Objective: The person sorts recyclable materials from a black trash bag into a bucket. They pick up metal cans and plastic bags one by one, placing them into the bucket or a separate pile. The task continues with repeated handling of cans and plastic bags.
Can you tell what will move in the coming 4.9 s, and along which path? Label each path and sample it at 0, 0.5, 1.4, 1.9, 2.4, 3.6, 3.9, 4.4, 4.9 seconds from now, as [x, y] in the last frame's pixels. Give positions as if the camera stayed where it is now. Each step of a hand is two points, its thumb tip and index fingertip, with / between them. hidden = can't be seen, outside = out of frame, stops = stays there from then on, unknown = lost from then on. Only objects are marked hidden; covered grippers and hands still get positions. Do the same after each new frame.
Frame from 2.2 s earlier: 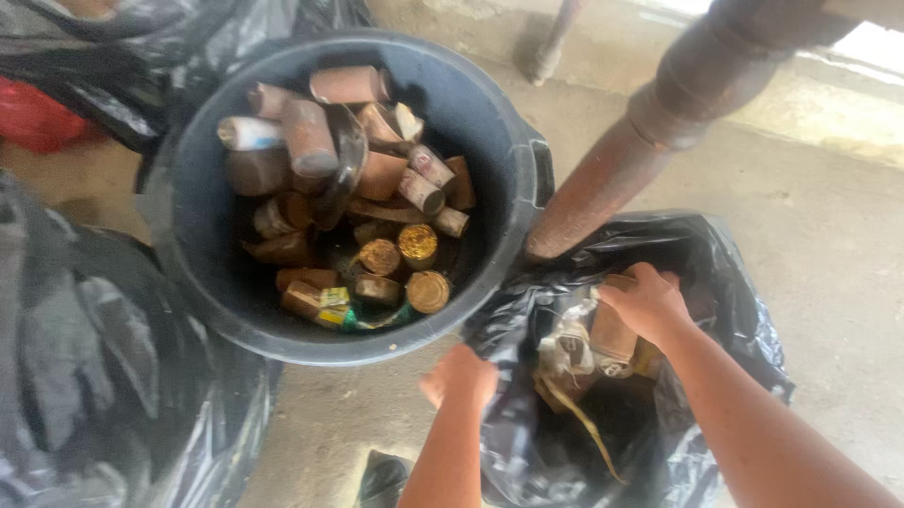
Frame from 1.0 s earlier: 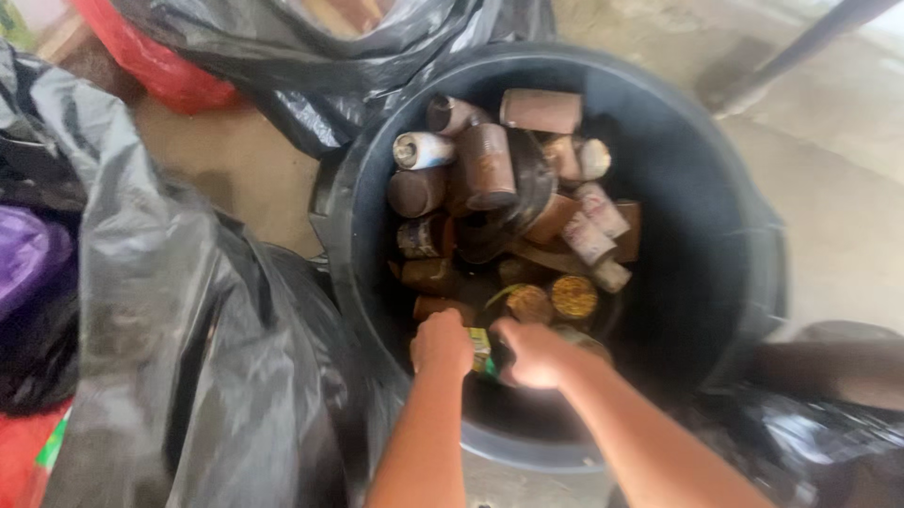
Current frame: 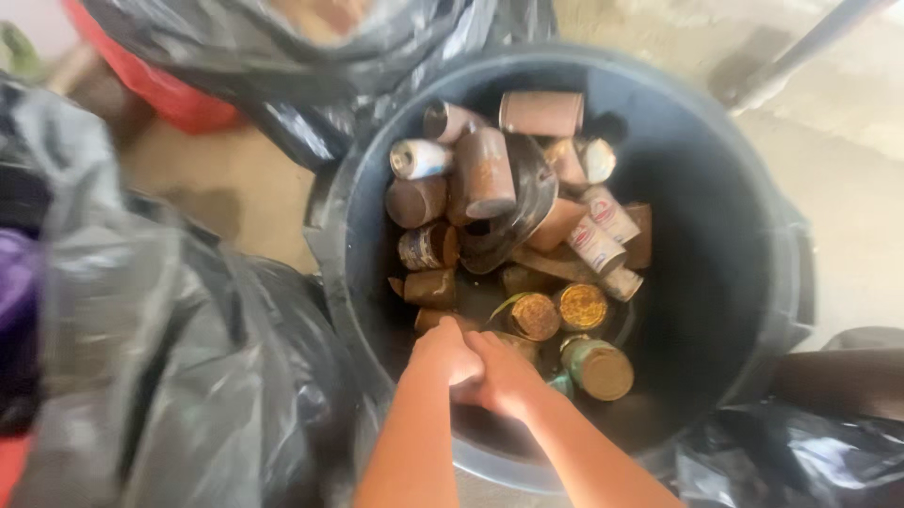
large rusty tin can: [486, 172] [486, 172] [486, 172] hidden hidden [499, 193] [498, 203] outside hidden
small can with green and yellow label: [550, 400] [614, 416] hidden hidden hidden hidden hidden hidden hidden
left hand: [474, 369]/[449, 336] [610, 331]/[598, 343] unknown
right hand: [457, 396]/[463, 342] [641, 421]/[656, 334] outside/[815, 419] unknown

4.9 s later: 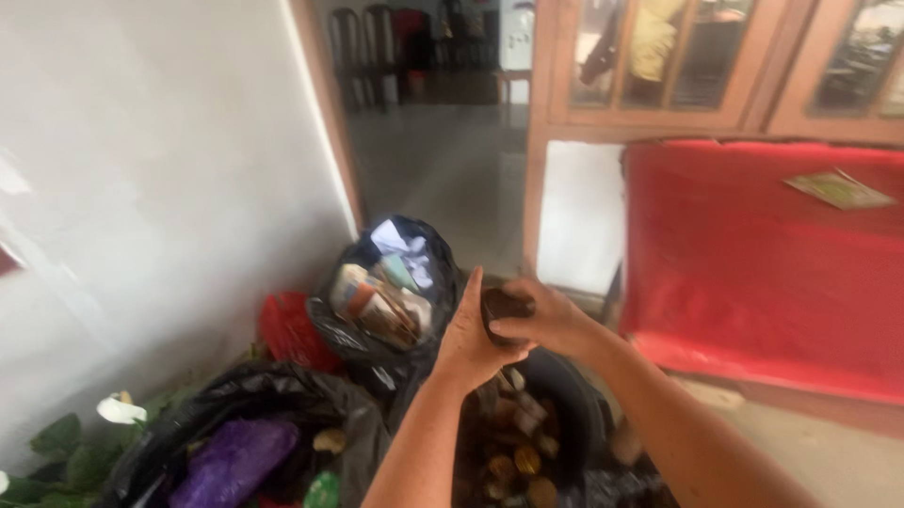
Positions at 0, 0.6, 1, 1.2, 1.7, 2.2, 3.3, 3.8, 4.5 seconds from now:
large rusty tin can: [506, 316] [645, 498] outside outside hidden hidden hidden hidden hidden
rusty tin can: [490, 366] [490, 366] [490, 366] [490, 366] [490, 366] [490, 366] [497, 367] [487, 353] [626, 459]
left hand: [534, 351]/[474, 267] [645, 489]/[622, 479] [666, 505]/[635, 491] [647, 483]/[617, 469] [535, 402]/[534, 405] [462, 382]/[459, 376] [479, 390]/[478, 398] [491, 331]/[475, 330] [592, 426]/[578, 439]
right hand: [492, 328]/[508, 290] outside/[663, 474] outside outside/[657, 486] [565, 430]/[553, 406] [515, 379]/[513, 357] [498, 383]/[513, 364] [481, 377]/[492, 347] [645, 492]/[641, 448]

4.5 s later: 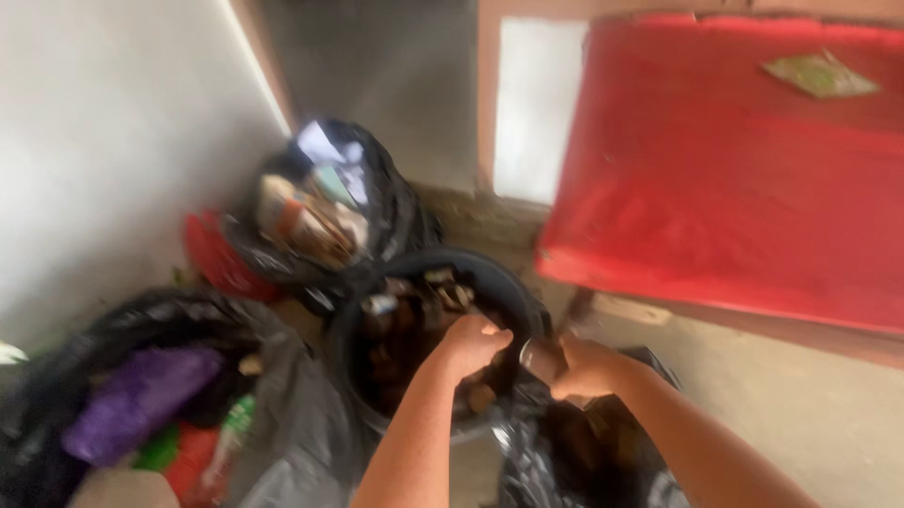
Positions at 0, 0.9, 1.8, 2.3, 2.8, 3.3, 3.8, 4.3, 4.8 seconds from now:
slim rusty can: [395, 281] [395, 281] [395, 281] [408, 291] [413, 281] [394, 298] [466, 318] [608, 459] [596, 443]
left hand: [510, 337]/[498, 349] [527, 365]/[518, 372] [391, 314]/[396, 317] [399, 316]/[395, 308] [403, 312]/[399, 309] [358, 274]/[371, 291] [422, 283]/[439, 297] [521, 390]/[500, 392] [533, 439]/[523, 434]
right hand: [560, 397]/[565, 353] [579, 385]/[588, 378] [427, 316]/[423, 297] [412, 306]/[397, 297] [412, 291]/[411, 268] [390, 306]/[391, 286] [480, 339]/[474, 305] [612, 458]/[608, 428] [640, 476]/[677, 459]

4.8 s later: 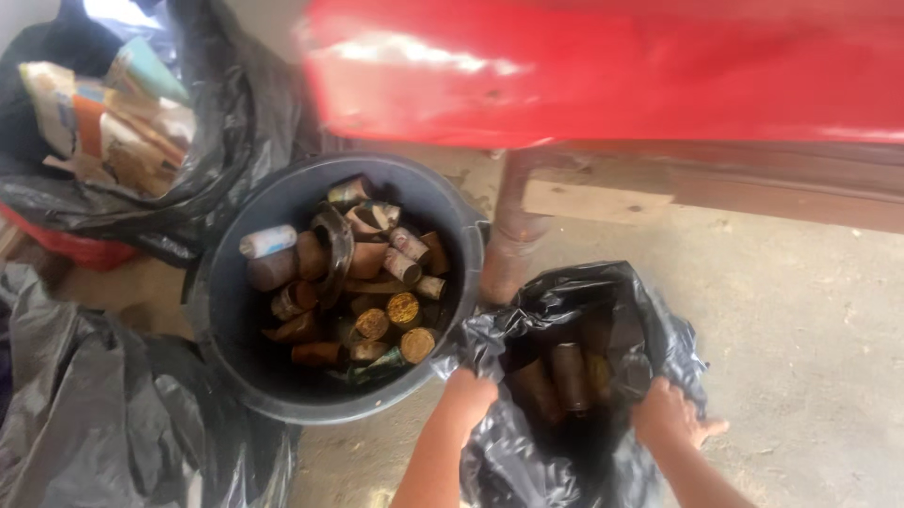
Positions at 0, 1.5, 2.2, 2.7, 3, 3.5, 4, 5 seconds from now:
white and blue drink can: [267, 241] [267, 241] [267, 241] [297, 247] [275, 255] [203, 192] hidden [585, 376]
small black trash bag: [576, 388] [636, 315] stops
left hand: [490, 393]/[481, 386] [337, 351]/[334, 354] [295, 279]/[287, 270] [306, 266]/[302, 255] [308, 273]/[284, 262] [158, 168]/[199, 176] unknown
right hand: [624, 408]/[665, 379] [535, 289]/[536, 286] [367, 273]/[375, 261] [348, 274]/[357, 269] [350, 270]/[359, 270] [273, 135]/[282, 160] outside [585, 365]/[558, 301]

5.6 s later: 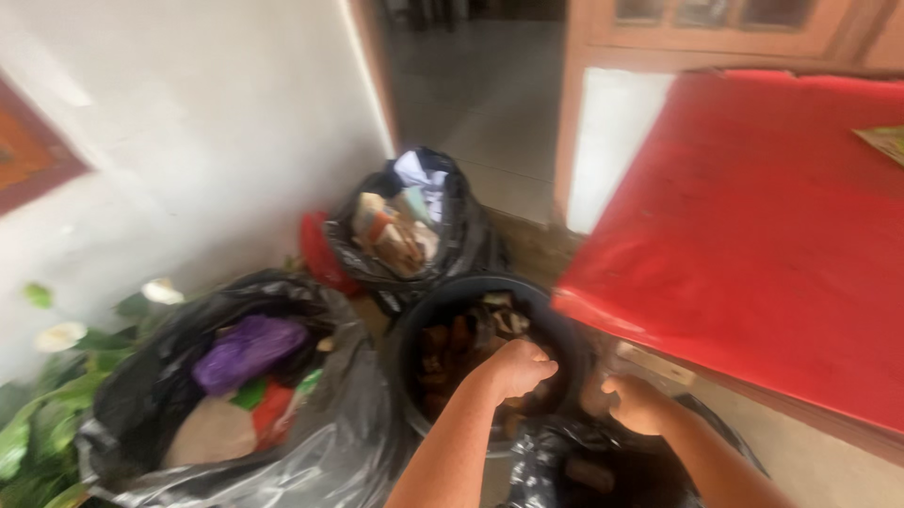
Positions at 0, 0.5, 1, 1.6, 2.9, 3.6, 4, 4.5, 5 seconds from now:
white plastic bag: [212, 433] [212, 433] [212, 433] [240, 389] outside outside outside hidden hidden
purple plastic bag: [249, 351] [249, 351] [249, 351] [249, 351] [249, 351] [249, 351] [249, 351] [249, 351] [260, 327]
left hand: [552, 368]/[546, 371] [351, 333]/[350, 344] [274, 421]/[276, 417] [237, 375]/[243, 374] outside/[12, 379] outside outside [147, 444]/[150, 447] [261, 363]/[244, 352]
right hand: [614, 410]/[605, 386] [431, 340]/[430, 329] [316, 425]/[316, 410] [293, 389]/[312, 371] outside/[3, 378] outside outside outside/[186, 507] [307, 401]/[310, 396]

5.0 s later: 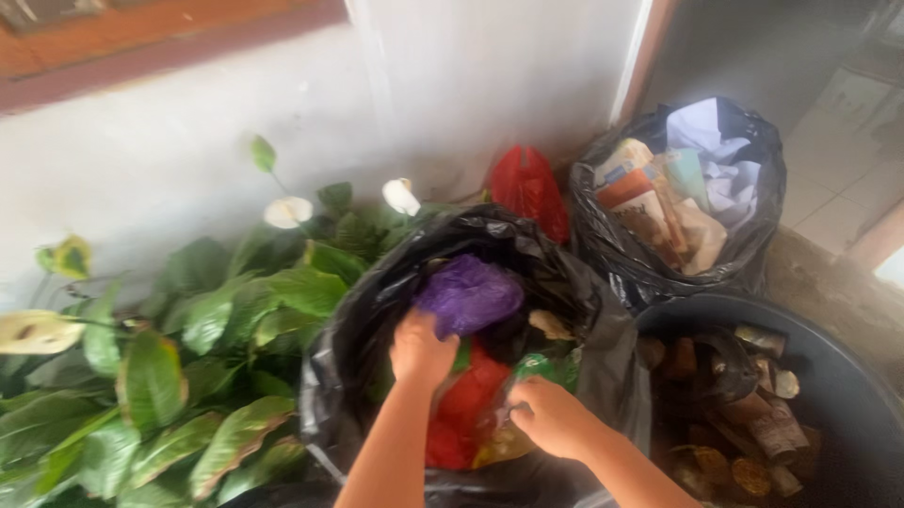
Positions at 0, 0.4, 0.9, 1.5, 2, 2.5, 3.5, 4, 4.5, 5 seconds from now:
purple plastic bag: [469, 295] [464, 307] [535, 293] outside [326, 465] [345, 444] outside [307, 353] [332, 394] [305, 461]
left hand: [456, 338]/[434, 316] [440, 317]/[433, 309] [535, 303]/[500, 277] [330, 445]/[93, 69] [21, 301]/[304, 269] unknown
right hand: [515, 413]/[515, 405] [537, 389]/[533, 386] [586, 284]/[573, 261] outside/[414, 366] [59, 507]/[168, 302] [356, 303]/[301, 301] [500, 216]/[294, 311] [463, 275]/[322, 243] [355, 324]/[376, 284] outside/[290, 446]

